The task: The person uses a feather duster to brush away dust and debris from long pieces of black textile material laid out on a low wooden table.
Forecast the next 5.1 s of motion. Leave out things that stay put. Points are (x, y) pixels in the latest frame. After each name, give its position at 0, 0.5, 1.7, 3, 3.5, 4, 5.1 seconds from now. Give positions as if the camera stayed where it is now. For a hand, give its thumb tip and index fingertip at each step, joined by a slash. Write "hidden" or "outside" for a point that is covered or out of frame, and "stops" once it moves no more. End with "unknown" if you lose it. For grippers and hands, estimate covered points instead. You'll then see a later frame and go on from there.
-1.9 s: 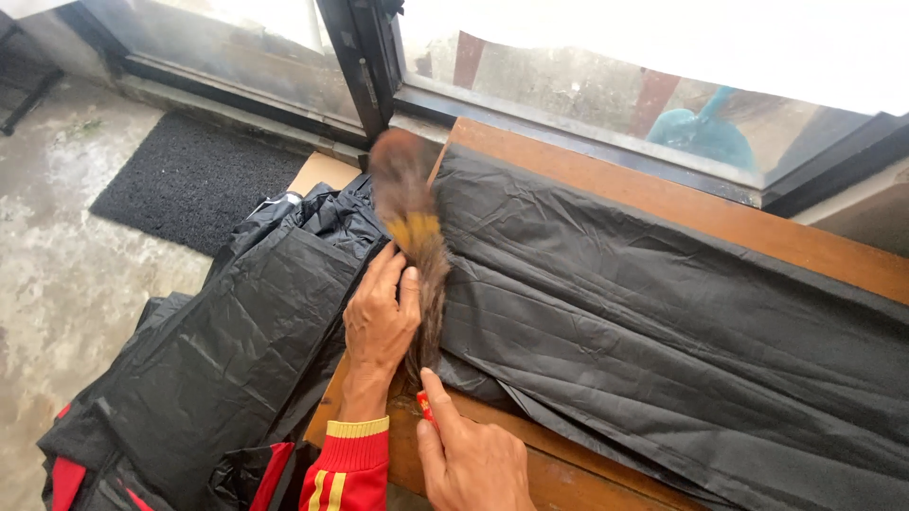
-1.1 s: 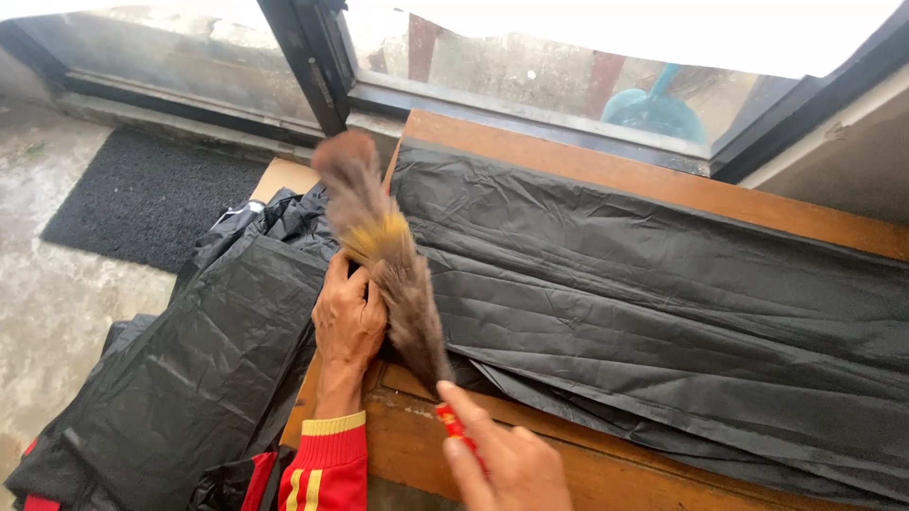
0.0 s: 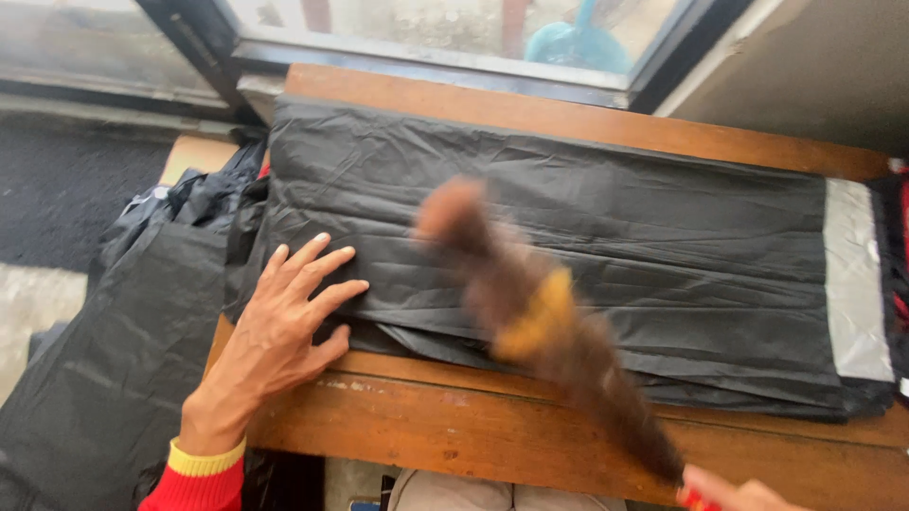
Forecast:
feather duster with red handle: (565, 348) hidden (493, 388) outside (496, 457) (774, 262) (738, 85)
long black textile with silver stripe: (568, 255) (570, 264) (576, 253) (575, 363) (582, 351) (590, 366) (567, 294)
left hand: (337, 319)/(359, 282) (282, 263)/(290, 236) (355, 349)/(373, 298) (328, 462)/(337, 427) (306, 438)/(326, 405) (326, 370)/(328, 358) (403, 122)/(392, 111)

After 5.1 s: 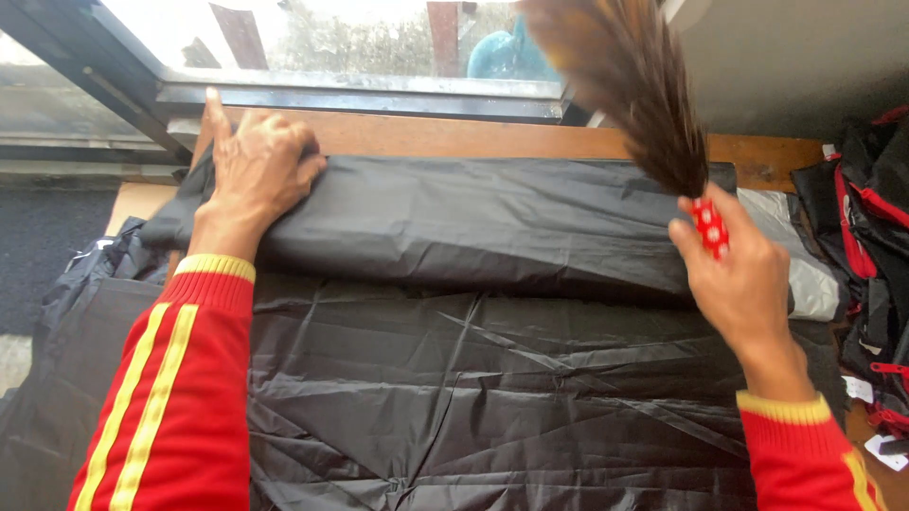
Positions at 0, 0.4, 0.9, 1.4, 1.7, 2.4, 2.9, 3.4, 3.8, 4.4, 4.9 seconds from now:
feather duster with red handle: (642, 92) (599, 155) (463, 295) (802, 266) (544, 280) (653, 307) (665, 267) (594, 164) (618, 211) (603, 219) (591, 225)
long black textile with silver stripe: (497, 319) (501, 334) (507, 323) (507, 323) (507, 323) (501, 340) (501, 338) (494, 308) (491, 285) stops
left hand: (321, 155)/(309, 145) (396, 239)/(382, 181) (423, 282)/(398, 218) (426, 278)/(399, 208) (412, 266)/(379, 196) (307, 361)/(153, 309) (264, 317)/(169, 242) (233, 187)/(209, 149) (268, 169)/(256, 155) (483, 213)/(452, 154) (498, 259)/(466, 194)
right hand: (678, 228)/(705, 187) (663, 296)/(688, 254) (557, 442)/(550, 398) (800, 437)/(809, 396) (640, 421)/(646, 378) (687, 462)/(716, 439) (696, 442)/(728, 412) (656, 292)/(680, 258) (682, 386)/(711, 336) unknown

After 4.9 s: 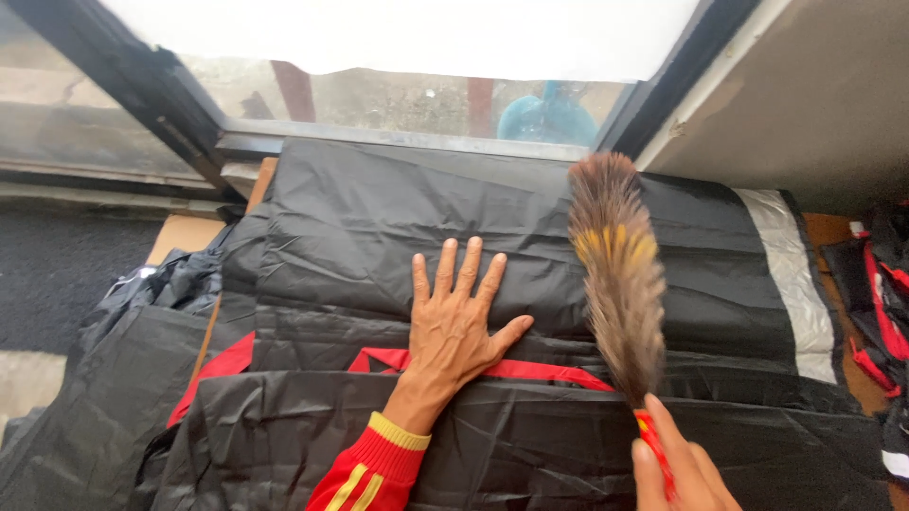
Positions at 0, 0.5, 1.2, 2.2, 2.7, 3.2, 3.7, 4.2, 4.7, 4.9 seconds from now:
feather duster with red handle: (622, 291) (275, 258) (441, 194) (491, 259) (719, 280) (869, 306) (773, 276) (815, 325) (634, 394) (819, 360)
long black textile with silver stripe: (533, 348) (533, 348) (533, 348) (533, 348) (533, 348) (533, 348) (533, 348) (533, 348) (533, 348) (554, 374)
left hand: (530, 319)/(502, 254) (509, 303)/(478, 244) (446, 270)/(433, 225) (443, 280)/(434, 235) (476, 269)/(470, 224) (676, 288)/(663, 234) (679, 289)/(670, 233) (650, 263)/(661, 231) (570, 368)/(565, 323) (573, 350)/(563, 325)
right hand: (646, 444)/(650, 399) (366, 359)/(353, 318) (502, 329)/(501, 285) (551, 383)/(549, 338) (758, 447)/(764, 408) (873, 435)/(888, 398) (844, 415)/(841, 373) (847, 489)/(857, 447) outside outside/(843, 488)

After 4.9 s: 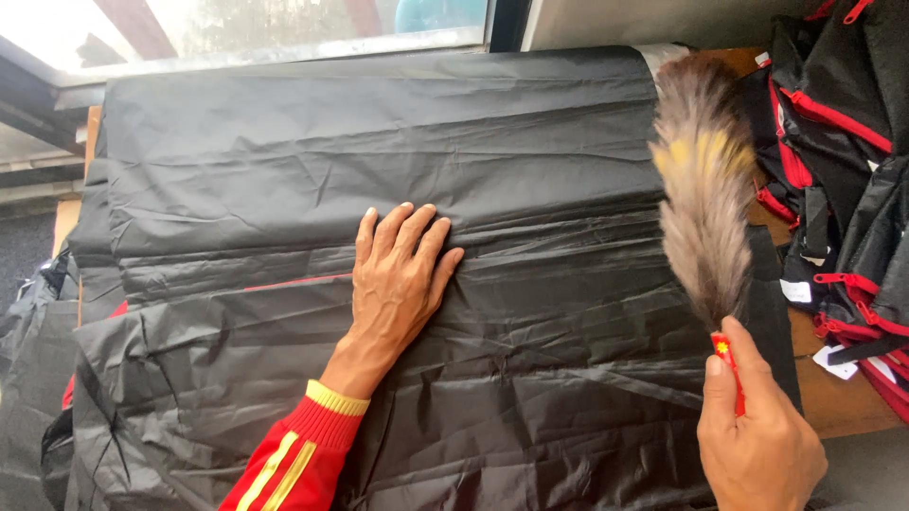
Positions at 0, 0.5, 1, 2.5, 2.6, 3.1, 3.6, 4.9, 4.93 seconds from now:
feather duster with red handle: (706, 206) (701, 204) (499, 299) (506, 26) outside (540, 178) (551, 181) (759, 125) (760, 121)
long black textile with silver stripe: (454, 277) (447, 267) (427, 290) (416, 314) (420, 300) (436, 263) (427, 266) stops
left hand: (460, 248)/(444, 223) (444, 230)/(439, 226) (416, 291)/(415, 269) (283, 196)/(305, 195) (284, 115)/(308, 97) (335, 79)/(345, 64) (457, 159)/(433, 114) (570, 167)/(545, 105) (571, 166)/(545, 105)
right hand: (710, 363)/(728, 324) (707, 363)/(723, 323) (547, 496)/(603, 454) (655, 179)/(725, 190) (631, 130)/(729, 130) (590, 333)/(610, 333) (589, 344)/(595, 298) (765, 274)/(779, 230) (756, 277)/(772, 233)

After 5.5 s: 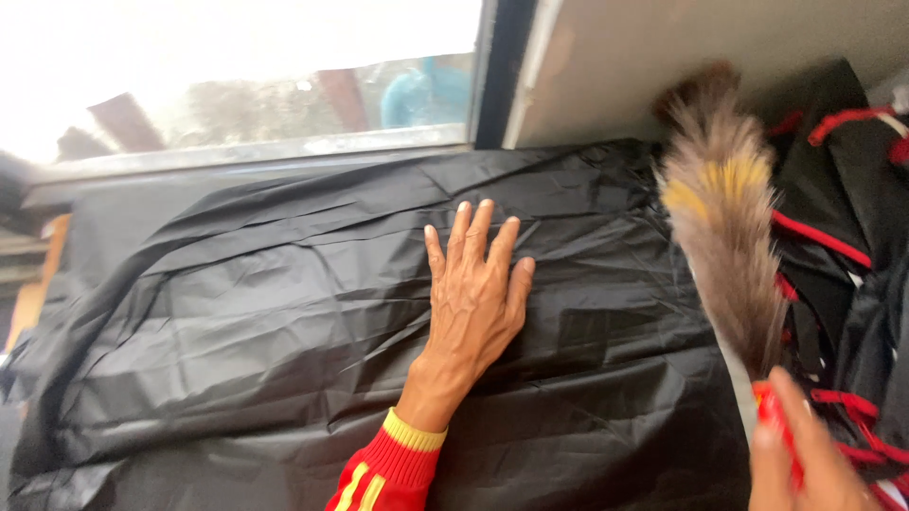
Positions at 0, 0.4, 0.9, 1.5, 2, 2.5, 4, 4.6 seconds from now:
feather duster with red handle: (727, 241) (471, 323) (299, 364) (183, 370) (195, 360) (218, 306) (538, 376) outside
left hand: (524, 267)/(512, 224) (412, 367)/(384, 326) (407, 349)/(378, 290) (403, 334)/(375, 287) (390, 332)/(369, 285) (401, 337)/(370, 285) (399, 332)/(387, 301) outside
right hand: (769, 424)/(777, 376) (590, 486)/(580, 434) (470, 433)/(442, 389) (345, 394)/(319, 353) (365, 389)/(339, 350) (382, 370)/(363, 328) outside outside

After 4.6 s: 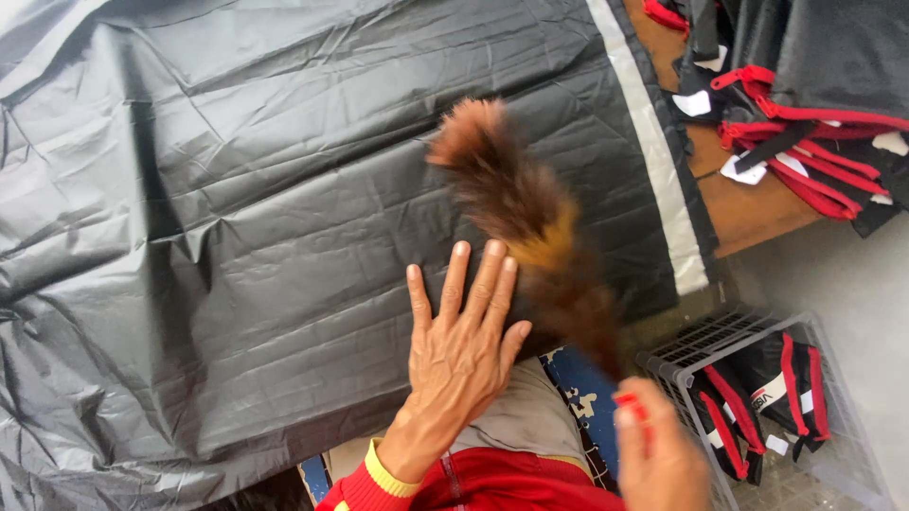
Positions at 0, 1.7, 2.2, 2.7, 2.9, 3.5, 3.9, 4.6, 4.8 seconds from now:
feather duster with red handle: (551, 263) (345, 271) (311, 288) (272, 307) (248, 313) (276, 321) (689, 141) (665, 109) (378, 162)
long black textile with silver stripe: (313, 192) (342, 203) (335, 217) (343, 192) stops
left hand: (524, 320)/(504, 259) (17, 451)/outside outside (26, 406)/outside (161, 310)/(74, 275) (188, 290)/(96, 257) (189, 280)/(104, 254) (192, 280)/(104, 250) (214, 242)/(158, 216)
right hand: (627, 416)/(629, 385) (441, 451)/(430, 386) unknown

